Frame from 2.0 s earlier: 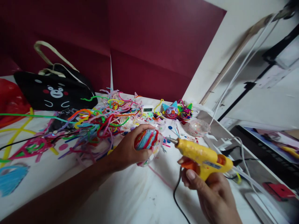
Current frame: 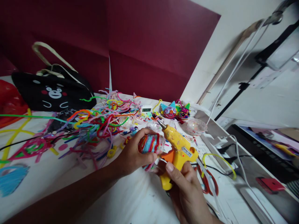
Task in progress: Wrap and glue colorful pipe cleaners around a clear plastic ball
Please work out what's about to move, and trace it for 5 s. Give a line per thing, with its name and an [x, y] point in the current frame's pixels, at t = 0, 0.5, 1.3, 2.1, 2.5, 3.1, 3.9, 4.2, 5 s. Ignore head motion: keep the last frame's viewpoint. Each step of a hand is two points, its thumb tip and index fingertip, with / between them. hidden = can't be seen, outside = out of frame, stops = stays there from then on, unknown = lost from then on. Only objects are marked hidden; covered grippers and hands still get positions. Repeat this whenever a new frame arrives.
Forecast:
clear plastic ball wrapped in striped pipe cleaners: [151, 148] [150, 148] [141, 135] [129, 155] [129, 156] [142, 150] [156, 138] [157, 139] [154, 141]
yellow hot glue gun: [180, 147] [187, 144] [170, 184] [155, 197] stops
light blue pipe cleaner: [177, 134] [177, 134] [177, 134] [177, 134] [177, 140] [178, 151] [172, 171] [170, 170] [173, 156]
left hand: [156, 156]/[155, 136] [156, 154]/[155, 136] [146, 138]/[145, 119] [132, 158]/[135, 138] [132, 161]/[135, 140] [144, 163]/[147, 136] [156, 150]/[160, 123] [159, 151]/[160, 123] [158, 151]/[157, 130]
right hand: [169, 162]/[171, 164] [175, 160]/[185, 175] [172, 206]/[175, 204] [171, 143]/[171, 138] [169, 139]/[170, 133] [184, 135]/[180, 132] [163, 152]/[172, 157] [163, 153]/[175, 159] [180, 143]/[183, 138]

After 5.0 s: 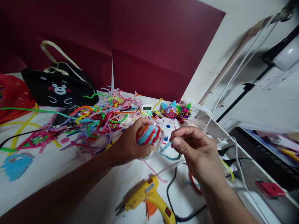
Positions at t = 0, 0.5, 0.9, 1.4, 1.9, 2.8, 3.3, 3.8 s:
clear plastic ball wrapped in striped pipe cleaners: [149, 138] [150, 141] [150, 141] [149, 144] [148, 145] stops
light blue pipe cleaner: [164, 152] [164, 151] [163, 155] [164, 157] [159, 147] [158, 143] stops
left hand: [152, 147]/[152, 127] [152, 150]/[153, 130] [152, 150]/[153, 131] [151, 153]/[154, 134] [152, 153]/[154, 135] [154, 152]/[154, 135] [153, 153]/[153, 134] [151, 155]/[153, 134]
right hand: [172, 140]/[176, 136] [168, 135]/[172, 131] [168, 139]/[163, 138] [173, 142]/[156, 149] [163, 148]/[161, 150] [162, 148]/[159, 153] [161, 151]/[160, 157] [168, 147]/[155, 154]

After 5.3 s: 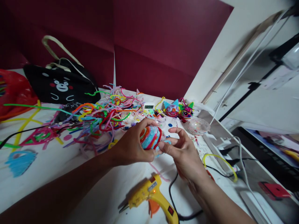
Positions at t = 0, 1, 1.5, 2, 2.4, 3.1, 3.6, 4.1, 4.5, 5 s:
clear plastic ball wrapped in striped pipe cleaners: [151, 138] [153, 137] [153, 136] [154, 140] [156, 144] [155, 149] [152, 150] [152, 151] stops
light blue pipe cleaner: [164, 142] [167, 140] [165, 150] [176, 144] [180, 148] [181, 151] [178, 151] [170, 156] [174, 161] [173, 163]
left hand: [156, 153]/[158, 128] [161, 145]/[156, 127] [158, 148]/[157, 125] [158, 154]/[159, 130] [160, 160]/[162, 134] [160, 169]/[162, 138] [157, 170]/[160, 139] [155, 173]/[159, 139] [153, 176]/[159, 139] [153, 177]/[161, 137]
right hand: [159, 146]/[172, 132] [160, 142]/[172, 130] [166, 143]/[168, 136] [168, 145]/[169, 148] [169, 150]/[170, 153] [172, 155]/[171, 155] [167, 155]/[169, 154] [167, 161]/[172, 154] [169, 161]/[174, 152] [170, 154]/[169, 136]

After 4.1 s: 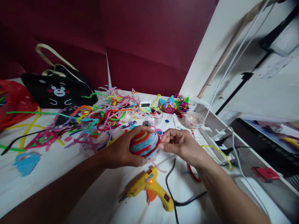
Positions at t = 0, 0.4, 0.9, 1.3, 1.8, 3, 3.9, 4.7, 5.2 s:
light blue pipe cleaner: [160, 147] [164, 152] [163, 153] [164, 152] [157, 147] [166, 147] [164, 146] [161, 147] [160, 146]
left hand: [147, 163]/[152, 134] [145, 165]/[151, 133] [144, 167]/[152, 131] [146, 165]/[153, 128] [151, 153]/[152, 130] [148, 158]/[153, 133] [149, 151]/[151, 134] [146, 155]/[149, 134] [145, 156]/[150, 133]
right hand: [156, 152]/[163, 145] [158, 151]/[164, 143] [158, 144]/[160, 130] [161, 140]/[165, 128] [152, 144]/[160, 131] [156, 150]/[157, 151] [154, 147]/[157, 146] [157, 148]/[154, 149] [155, 147]/[155, 149]

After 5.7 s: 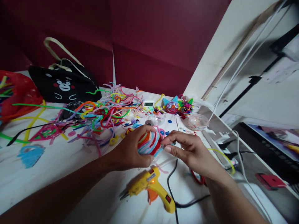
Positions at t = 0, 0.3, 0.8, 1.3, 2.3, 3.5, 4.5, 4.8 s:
clear plastic ball wrapped in striped pipe cleaners: [149, 144] [150, 144] [150, 146] [150, 149] [151, 153] [151, 142] [146, 149] [147, 148]
light blue pipe cleaner: [159, 151] [161, 151] [172, 142] [173, 141] [174, 141] [163, 149] [160, 140] [158, 144]
left hand: [149, 158]/[155, 134] [149, 159]/[156, 134] [149, 161]/[156, 135] [146, 163]/[158, 136] [145, 166]/[162, 140] [154, 160]/[158, 129] [154, 154]/[155, 134] [149, 161]/[153, 136]
right hand: [164, 148]/[162, 147] [168, 149]/[165, 151] [166, 146]/[165, 148] [163, 149]/[168, 146] [164, 153]/[170, 141] [164, 143]/[171, 129] [158, 145]/[167, 132] [155, 156]/[162, 135]

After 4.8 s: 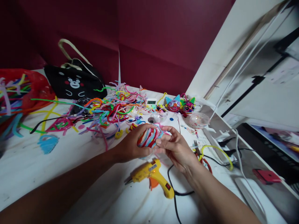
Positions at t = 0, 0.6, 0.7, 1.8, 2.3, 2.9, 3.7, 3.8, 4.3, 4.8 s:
clear plastic ball wrapped in striped pipe cleaners: [149, 139] [151, 140] [151, 140] [142, 132] [140, 130] [141, 134] [144, 139] stops
yellow hot glue gun: [151, 171] [151, 171] [151, 171] [151, 170] [151, 169] [187, 144] [184, 152] [184, 152] [183, 157] [185, 154]
left hand: [151, 150]/[155, 129] [154, 151]/[157, 131] [153, 152]/[158, 131] [144, 134]/[148, 121] [139, 133]/[144, 119] [141, 137]/[147, 123] [145, 145]/[152, 130] [146, 145]/[152, 130] stops
right hand: [156, 144]/[164, 129] [158, 147]/[163, 134] [160, 145]/[163, 135] [166, 184]/[164, 180] [165, 183]/[161, 174] [179, 155]/[183, 156] [177, 159]/[184, 150] [177, 160]/[184, 151] [177, 165]/[182, 155] [180, 162]/[184, 153]

